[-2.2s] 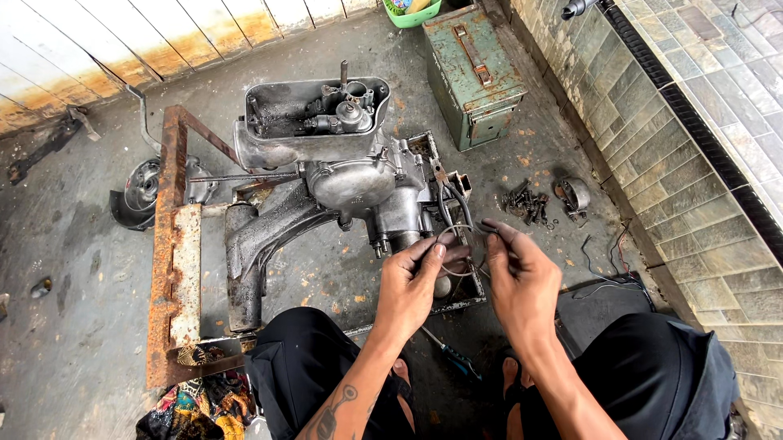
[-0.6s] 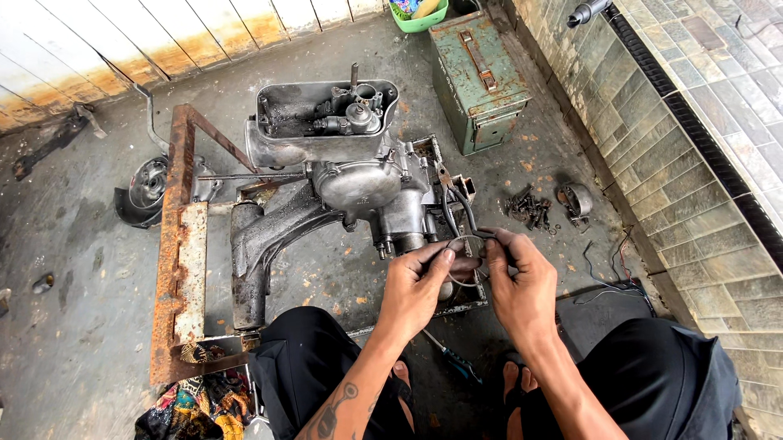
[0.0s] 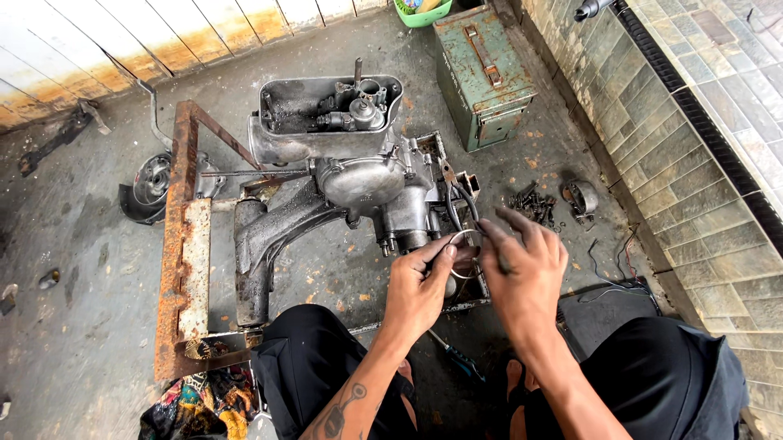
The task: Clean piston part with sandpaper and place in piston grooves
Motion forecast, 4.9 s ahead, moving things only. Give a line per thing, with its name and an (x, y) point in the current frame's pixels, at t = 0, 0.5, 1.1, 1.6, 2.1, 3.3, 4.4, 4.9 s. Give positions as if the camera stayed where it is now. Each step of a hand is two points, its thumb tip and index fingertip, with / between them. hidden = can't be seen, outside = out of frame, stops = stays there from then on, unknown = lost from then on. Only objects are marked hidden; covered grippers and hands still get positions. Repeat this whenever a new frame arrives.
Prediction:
thin metal piston ring: (465, 253) (471, 254) (469, 249) (473, 253) (474, 252) (466, 255) (479, 263) (477, 276)
small dark sandpaper piece: (482, 235) (494, 238) (466, 241) (491, 241) (463, 238) (477, 238) (502, 230) (545, 319)
left hand: (449, 253)/(459, 237) (456, 252)/(468, 242) (450, 256)/(464, 251) (460, 253)/(471, 240) (451, 258)/(467, 253) (457, 258)/(470, 250) (455, 254)/(464, 247) (462, 271)/(472, 266)
right hand: (492, 241)/(484, 224) (501, 243)/(492, 230) (469, 249)/(460, 230) (500, 242)/(493, 225) (471, 259)/(459, 237) (488, 254)/(479, 235) (510, 238)/(501, 230) (543, 319)/(542, 320)

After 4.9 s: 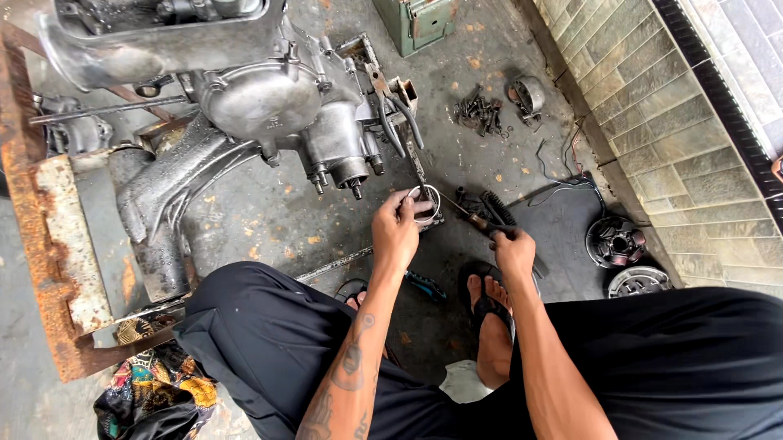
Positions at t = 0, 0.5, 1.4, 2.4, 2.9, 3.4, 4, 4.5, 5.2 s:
thin metal piston ring: (423, 202) (426, 217) (414, 225) (439, 242) (441, 229) (443, 207) (427, 215) (416, 199) (442, 181)
silver metal piston: (395, 216) (395, 216) (395, 216) (395, 216) (395, 214) (433, 211) (410, 232) (401, 208) (425, 189)
left hand: (407, 199)/(417, 191) (416, 212)/(425, 204) (400, 221)/(404, 225) (399, 223)/(396, 231) (409, 226)/(386, 212) (456, 224)/(423, 177) (474, 255)/(397, 170) (450, 243)/(415, 155) (443, 227)/(406, 147)
right hand: (496, 233)/(495, 234) (492, 231)/(492, 231) (428, 222)/(424, 221) (440, 240)/(436, 235) (453, 231)/(447, 228) (466, 213)/(453, 221) (472, 208)/(440, 199) (449, 178)/(431, 157) (480, 164)/(462, 143)

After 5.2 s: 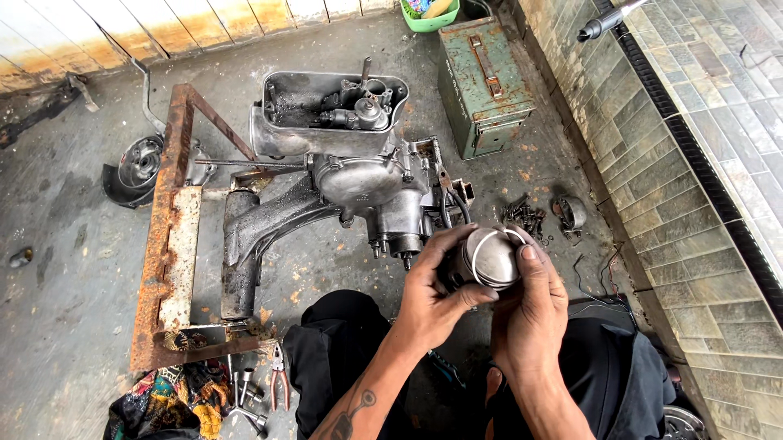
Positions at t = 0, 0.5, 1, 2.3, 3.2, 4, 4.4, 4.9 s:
thin metal piston ring: (495, 258) (483, 257) (464, 262) (456, 266) (456, 273) (453, 265) (451, 271) (449, 270)
silver metal piston: (486, 259) (481, 257) (463, 262) (455, 265) (450, 275) (444, 259) (438, 254) (439, 254)
left hand: (493, 291)/(473, 227) (462, 262)/(468, 225) (440, 260)/(455, 229) (433, 261)/(453, 231) (449, 272)/(464, 250) (458, 276)/(465, 236) (438, 278)/(463, 257) (440, 272)/(465, 260)
right hand: (527, 252)/(514, 234) (508, 258)/(509, 231) (493, 261)/(488, 238) (486, 263)/(475, 245) (483, 268)/(484, 274) (483, 270)/(484, 269) (480, 273)/(477, 276) (480, 274)/(475, 283)

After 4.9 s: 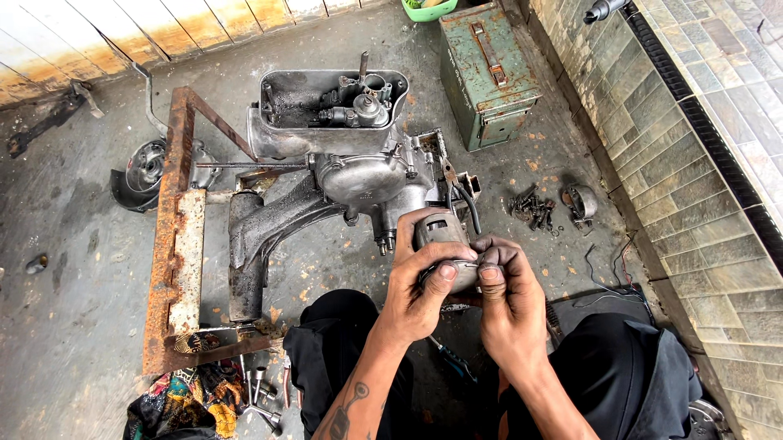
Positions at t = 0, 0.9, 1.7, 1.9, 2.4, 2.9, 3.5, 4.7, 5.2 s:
thin metal piston ring: (455, 266) (474, 259) (470, 281) (466, 286) (466, 275) (447, 259) (458, 272) (440, 274) (441, 256)
silver metal piston: (444, 251) (465, 254) (446, 279) (443, 285) (447, 271) (446, 263) (453, 273) (445, 281) (442, 257)
left hand: (446, 269)/(472, 256) (460, 290)/(470, 233) (462, 311)/(461, 255) (456, 312)/(457, 260) (454, 306)/(460, 251) (425, 263)/(446, 229) (435, 279)/(471, 256) (450, 264)/(464, 254) (401, 252)/(420, 212)
right hand: (488, 269)/(483, 278) (471, 296)/(502, 223) (473, 320)/(485, 239) (468, 325)/(478, 242) (467, 314)/(484, 237) (484, 277)/(476, 246) (497, 284)/(471, 232) (477, 274)/(463, 286) (460, 277)/(463, 231)

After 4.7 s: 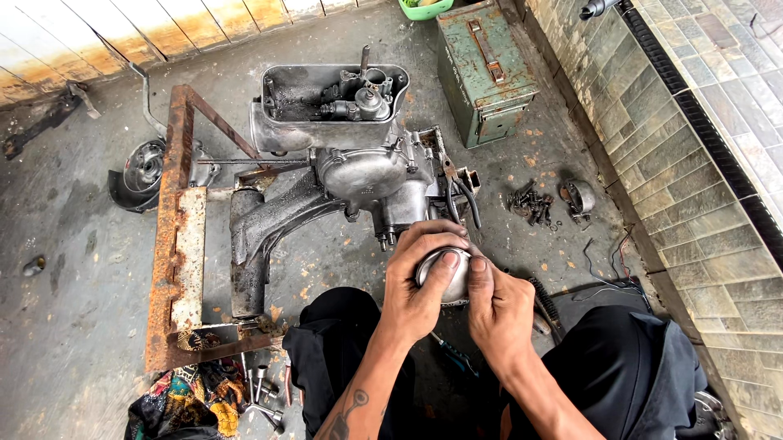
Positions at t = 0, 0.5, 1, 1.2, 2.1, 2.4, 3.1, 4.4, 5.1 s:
thin metal piston ring: (440, 265) (441, 247) (441, 251) (452, 259) (455, 265) hidden hidden (443, 259) (450, 264)
silver metal piston: (445, 273) (442, 249) (443, 243) (450, 254) (455, 272) (453, 272) (450, 269) (443, 262) (460, 285)
left hand: (451, 254)/(465, 245) (402, 243)/(420, 205) (432, 246)/(444, 204) (458, 260)/(471, 232) (459, 255)/(469, 253) (457, 252)/(468, 253) (431, 242)/(448, 243) (401, 259)/(439, 232) (460, 278)/(478, 269)
right hand: (477, 265)/(463, 278) (461, 268)/(462, 223) (451, 285)/(465, 221) (451, 290)/(477, 213) (482, 272)/(465, 234) (482, 270)/(458, 236) (488, 263)/(456, 235) (457, 282)/(460, 221) (499, 288)/(455, 253)

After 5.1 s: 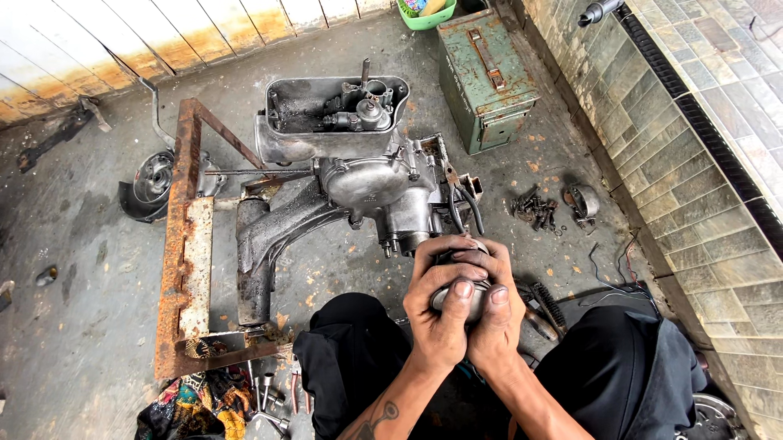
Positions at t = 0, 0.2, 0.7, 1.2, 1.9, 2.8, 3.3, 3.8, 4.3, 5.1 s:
thin metal piston ring: (452, 271) (454, 272) (441, 294) (432, 278) (421, 257) (441, 256) (445, 255) stops
silver metal piston: (462, 291) (453, 287) (441, 303) (445, 307) (419, 256) (440, 274) (442, 272) (440, 265) (441, 270) (437, 260)
left hand: (462, 284)/(480, 275) (423, 273)/(466, 247) (405, 313)/(468, 278) (417, 319)/(472, 282) (376, 255)/(419, 226) (423, 263)/(433, 213) (428, 264)/(438, 209) (432, 258)/(436, 222) (442, 257)/(438, 225) (455, 275)/(448, 239)
right hand: (502, 294)/(458, 260) (492, 284)/(451, 248) (468, 288)/(447, 268) (477, 287)/(458, 283) (436, 286)/(444, 236) (461, 277)/(472, 258) (462, 271)/(455, 227) (457, 276)/(485, 247) (464, 261)/(473, 256) (461, 269)/(472, 260)

